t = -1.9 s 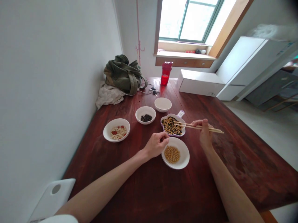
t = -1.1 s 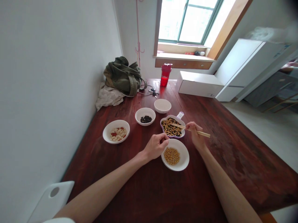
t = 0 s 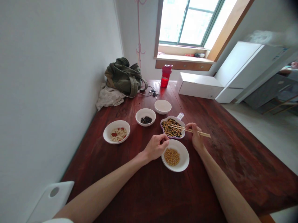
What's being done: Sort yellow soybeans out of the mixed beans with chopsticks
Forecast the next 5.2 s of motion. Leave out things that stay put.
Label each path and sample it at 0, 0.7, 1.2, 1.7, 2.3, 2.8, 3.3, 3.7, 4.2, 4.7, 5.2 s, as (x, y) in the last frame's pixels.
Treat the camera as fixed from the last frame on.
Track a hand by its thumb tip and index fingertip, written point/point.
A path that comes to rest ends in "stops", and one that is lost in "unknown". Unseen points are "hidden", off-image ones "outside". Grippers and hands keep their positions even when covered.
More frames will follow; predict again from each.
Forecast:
pair of wooden chopsticks: (189, 130) (190, 129) (193, 129) (192, 131) (191, 130) (190, 130) (190, 131) (190, 131) (190, 131) (194, 130) (199, 129)
right hand: (194, 125)/(187, 131) (195, 123)/(188, 130) (204, 123)/(193, 130) (198, 124)/(190, 132) (194, 124)/(188, 131) (193, 124)/(187, 131) unknown

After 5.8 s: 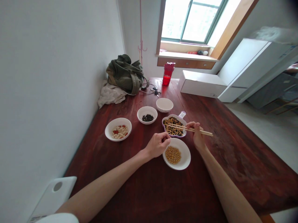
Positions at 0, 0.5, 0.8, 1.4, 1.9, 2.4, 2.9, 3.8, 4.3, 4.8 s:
pair of wooden chopsticks: (190, 129) (190, 130) (191, 129) (196, 130) (185, 132) (185, 129) (200, 127) (196, 128) (191, 128) (196, 124)
right hand: (198, 123)/(187, 129) (194, 124)/(185, 130) (198, 123)/(188, 129) (195, 124)/(190, 131) (178, 131)/(177, 130) (181, 130)/(181, 128) (198, 124)/(194, 129) (193, 127)/(190, 129) (188, 126)/(185, 127) (195, 122)/(192, 122)

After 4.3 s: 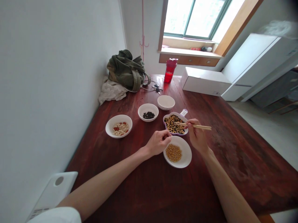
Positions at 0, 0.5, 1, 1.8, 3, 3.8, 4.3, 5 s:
pair of wooden chopsticks: (192, 126) (198, 122) (195, 123) (197, 127) (198, 126) (194, 126) stops
right hand: (189, 124)/(186, 125) (197, 120)/(194, 121) (194, 121)/(192, 121) (194, 125)/(191, 128) (194, 122)/(190, 125) (189, 123)/(186, 125) (188, 123)/(185, 125) (187, 123)/(184, 125)

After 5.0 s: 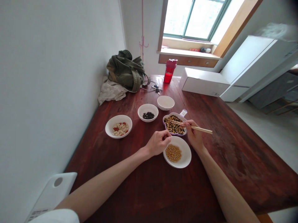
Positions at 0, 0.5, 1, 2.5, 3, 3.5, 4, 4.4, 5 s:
pair of wooden chopsticks: (192, 127) (202, 124) (195, 126) (192, 127) (192, 127) (192, 127) (198, 125) (200, 126) (196, 126)
right hand: (187, 124)/(184, 125) (202, 120)/(200, 125) (191, 123)/(189, 126) (188, 125)/(186, 127) (189, 125)/(186, 128) (188, 125)/(186, 128) (197, 123)/(193, 127) (199, 123)/(196, 129) (193, 124)/(189, 127)

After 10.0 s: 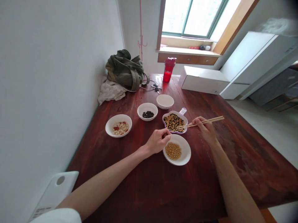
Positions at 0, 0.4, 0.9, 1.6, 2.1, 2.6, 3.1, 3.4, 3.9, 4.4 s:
right hand: (196, 120)/(194, 124) (196, 120)/(194, 124) (196, 120)/(193, 124) (202, 121)/(200, 127) (196, 119)/(194, 124) stops

